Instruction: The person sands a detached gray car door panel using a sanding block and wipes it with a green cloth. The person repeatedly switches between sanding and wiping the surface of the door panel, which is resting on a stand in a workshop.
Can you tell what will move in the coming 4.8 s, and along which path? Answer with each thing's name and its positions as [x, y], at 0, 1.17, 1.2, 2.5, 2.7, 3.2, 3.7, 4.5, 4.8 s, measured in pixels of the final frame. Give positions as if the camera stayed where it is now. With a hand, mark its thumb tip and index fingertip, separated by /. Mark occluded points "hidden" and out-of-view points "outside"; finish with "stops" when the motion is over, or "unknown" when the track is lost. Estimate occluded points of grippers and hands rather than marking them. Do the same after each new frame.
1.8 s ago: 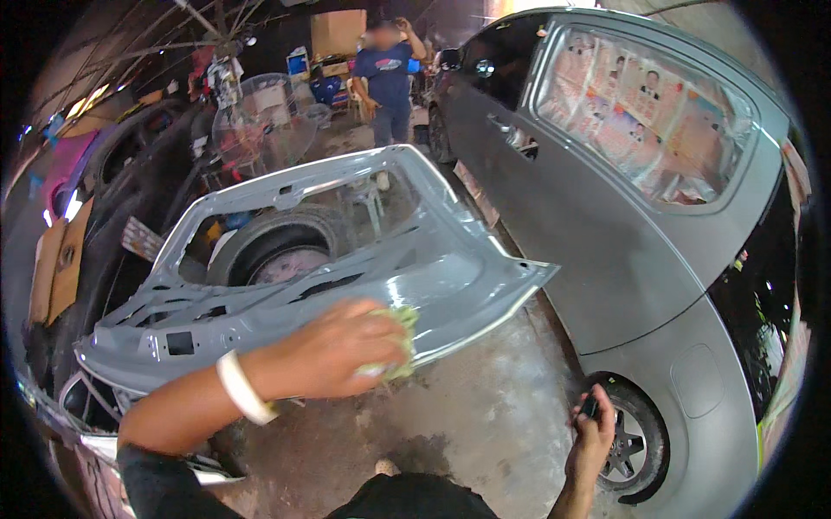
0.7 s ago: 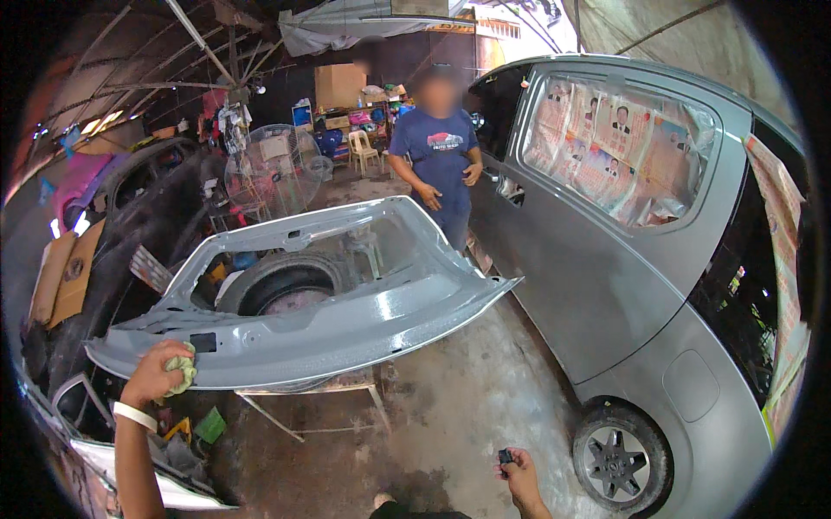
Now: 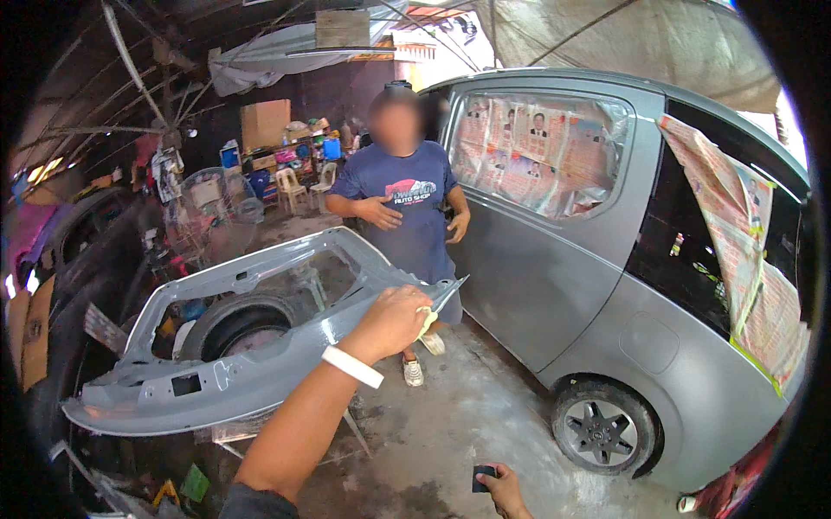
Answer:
green cloth: [427, 319] [120, 413] [126, 414] [427, 281] [425, 291] [280, 377] [103, 416] [120, 413] [134, 407]
small dark sanding block: [483, 479] [390, 505] [392, 505] [482, 511] [485, 514] [412, 503] [341, 455] [282, 409] [274, 415]
left hand: [422, 312]/[427, 304] [123, 427]/[123, 406] [127, 428]/[128, 407] [443, 275]/[441, 275] [438, 285]/[438, 281] [264, 396]/[288, 391] [98, 433]/[108, 423] [133, 443]/[114, 400] [152, 435]/[134, 398]
right hand: [478, 477]/[479, 472] [387, 503]/[389, 500] [388, 504]/[390, 501] [479, 510]/[476, 505] [482, 513]/[483, 510] [407, 501]/[409, 498] [328, 451]/[324, 442] [275, 416]/[276, 405] [170, 448]/[173, 438]

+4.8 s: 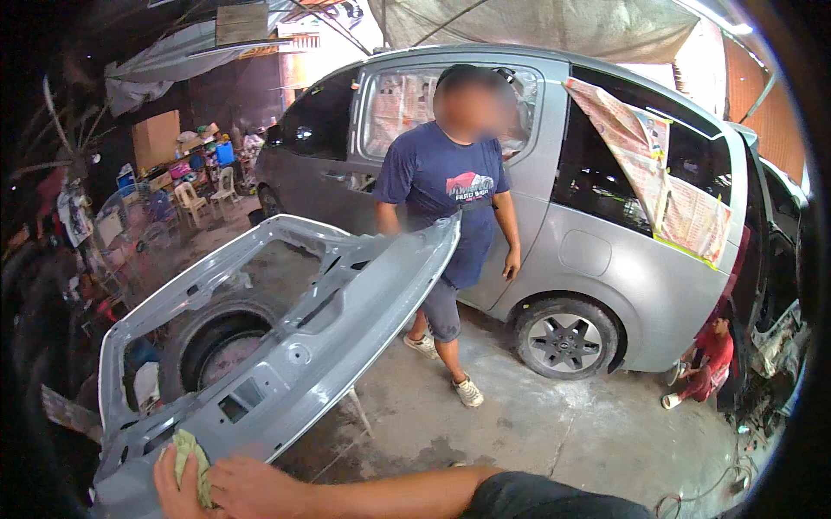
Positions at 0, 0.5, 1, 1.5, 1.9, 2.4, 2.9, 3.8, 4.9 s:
green cloth: [192, 465] [187, 447] [201, 467] [199, 467] [200, 467] [200, 466] [197, 472] [202, 434] hidden
small dark sanding block: [379, 365] [372, 380] [365, 397] [344, 421] [308, 465] [331, 437] [379, 396] hidden hidden
left hand: [229, 488]/[190, 451] [232, 485]/[193, 446] [243, 499]/[188, 458] [244, 498]/[191, 456] [242, 498]/[189, 456] [244, 497]/[193, 458] [230, 505]/[182, 460] [248, 481]/[201, 444] unknown
right hand: [263, 488]/[259, 474] [364, 377]/[364, 367] [374, 400]/[340, 391] [354, 422]/[321, 409] [319, 455]/[292, 447] [337, 432]/[313, 421] [382, 389]/[364, 376] [446, 290]/[441, 275] [489, 342]/[485, 333]

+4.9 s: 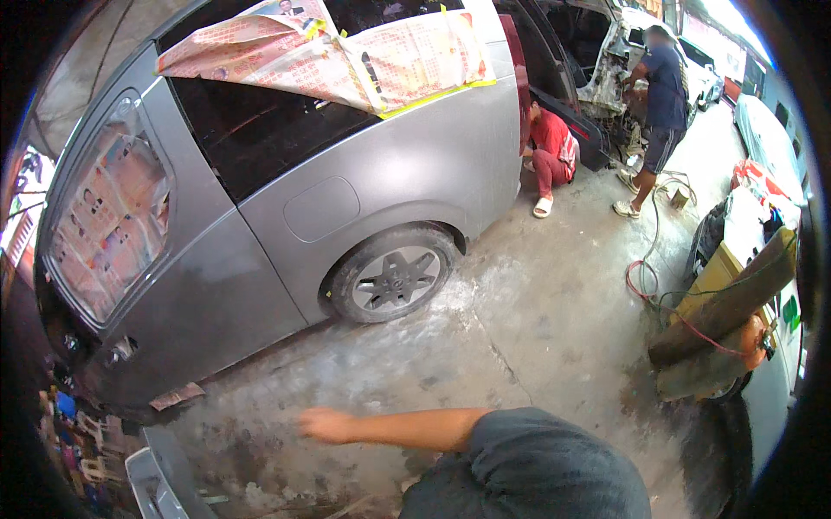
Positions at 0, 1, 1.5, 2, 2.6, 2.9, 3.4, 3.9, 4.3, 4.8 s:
small dark sanding block: hidden [487, 407] [513, 410] [511, 407] [486, 403] [441, 407] outside [459, 445] [675, 256] [648, 295]
right hand: [321, 438]/[308, 434] [490, 412]/[487, 410] [515, 415]/[513, 413] [512, 412]/[511, 410] [485, 410]/[489, 405] [436, 417]/[435, 415] outside [447, 458]/[452, 439] [672, 262]/[679, 219] [656, 269]/[642, 250]

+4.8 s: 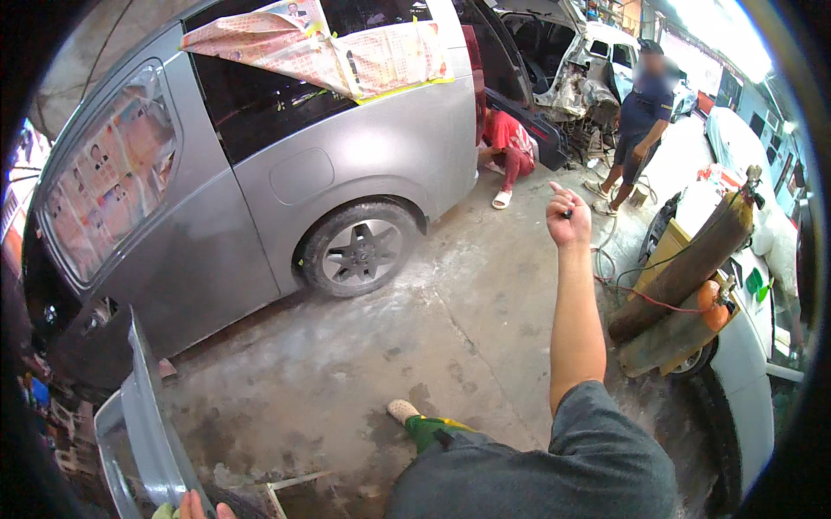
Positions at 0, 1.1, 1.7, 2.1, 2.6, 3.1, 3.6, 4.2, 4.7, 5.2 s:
green cloth: [165, 513] outside outside outside outside outside outside stops
small dark sanding block: [567, 214] [379, 436] [361, 445] [359, 454] [346, 453] [279, 437] [196, 484] [259, 494] [313, 494] [397, 444]
left hand: [220, 506]/[194, 495] [225, 504]/[195, 491] outside outside outside outside outside outside [322, 515]/[298, 511] [391, 455]/[389, 452]
right hand: [569, 190]/[557, 180] [374, 443]/[378, 440] [359, 456]/[359, 452] [361, 460]/[357, 455] [350, 457]/[343, 452] [279, 447]/[266, 441] [197, 471]/[184, 489] [193, 473]/[183, 476] [308, 496]/[304, 484] [414, 452]/[405, 432]

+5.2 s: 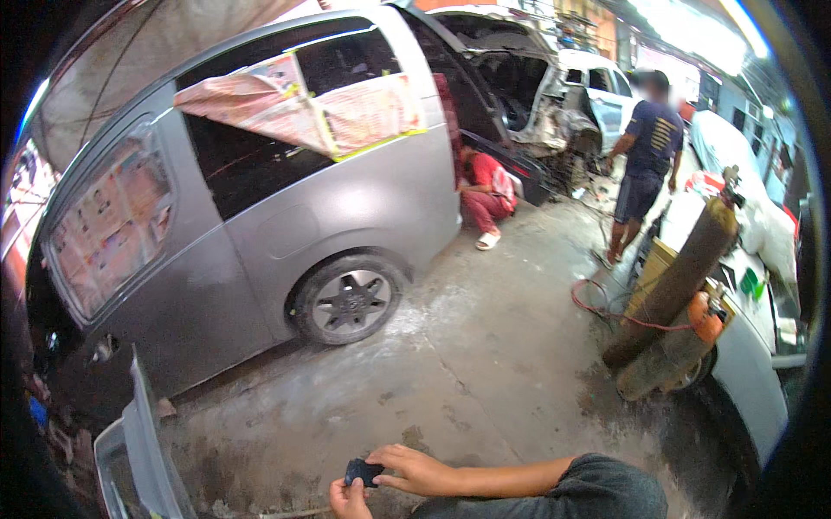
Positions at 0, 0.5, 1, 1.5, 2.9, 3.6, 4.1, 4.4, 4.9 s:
green cloth: outside outside outside outside [261, 405] [275, 358] [191, 313] [109, 332] [135, 509]
small dark sanding block: [364, 472] [441, 477] outside outside [140, 378] [138, 372] [144, 383] [155, 448] [153, 495]
left hand: [357, 481]/[358, 480] [443, 479]/[438, 467] outside outside [144, 377]/[137, 383] [142, 373]/[137, 379] [147, 386]/[141, 388] [158, 451]/[152, 453] [146, 502]/outside
right hand: [378, 480]/[370, 461] [454, 481]/[439, 481] [463, 487]/[449, 480] outside [261, 390]/[256, 386] [273, 345]/[270, 341] [185, 300]/[187, 294] [104, 331]/[95, 320] [127, 475]/[112, 486]

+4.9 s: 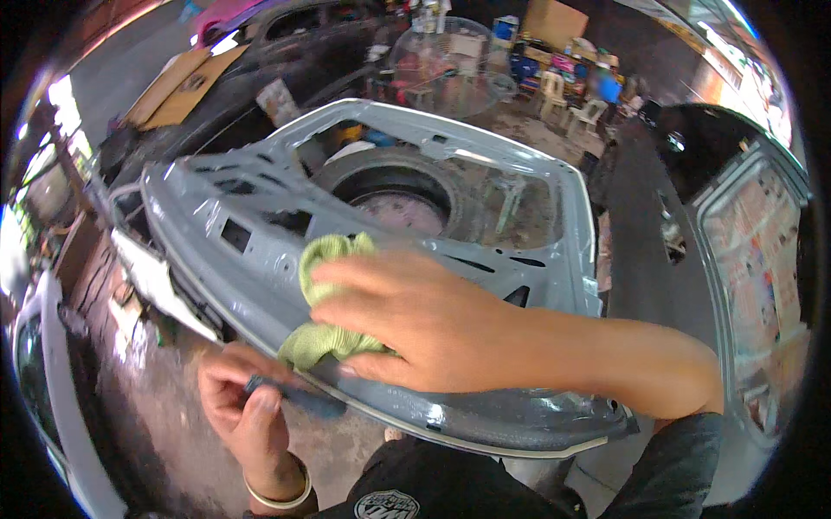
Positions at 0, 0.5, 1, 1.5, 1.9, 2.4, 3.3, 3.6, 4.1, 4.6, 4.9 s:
green cloth: [331, 298] [342, 331] stops
small dark sanding block: [296, 396] [506, 361] [577, 420] hidden hidden hidden [604, 406] [601, 373] [624, 434] [617, 428] [617, 388]
left hand: [266, 390]/[245, 380] [518, 395]/[491, 388] [566, 430]/[527, 425] [562, 421]/[526, 418] [580, 420]/[542, 409] [568, 423]/[528, 410] [565, 424]/[552, 428] [555, 435]/[539, 429] [536, 427]/[522, 457] [533, 432]/[516, 463] [522, 439]/[513, 470]
right hand: [365, 351]/[334, 305] [530, 369]/[511, 345] [589, 412]/[583, 409] [574, 419]/[561, 423] [552, 417]/[541, 409] [571, 413]/[564, 403] [619, 402]/[609, 400] [595, 392]/[586, 389] [632, 423]/[627, 421] [635, 415]/[627, 418] [627, 388]/[625, 384]

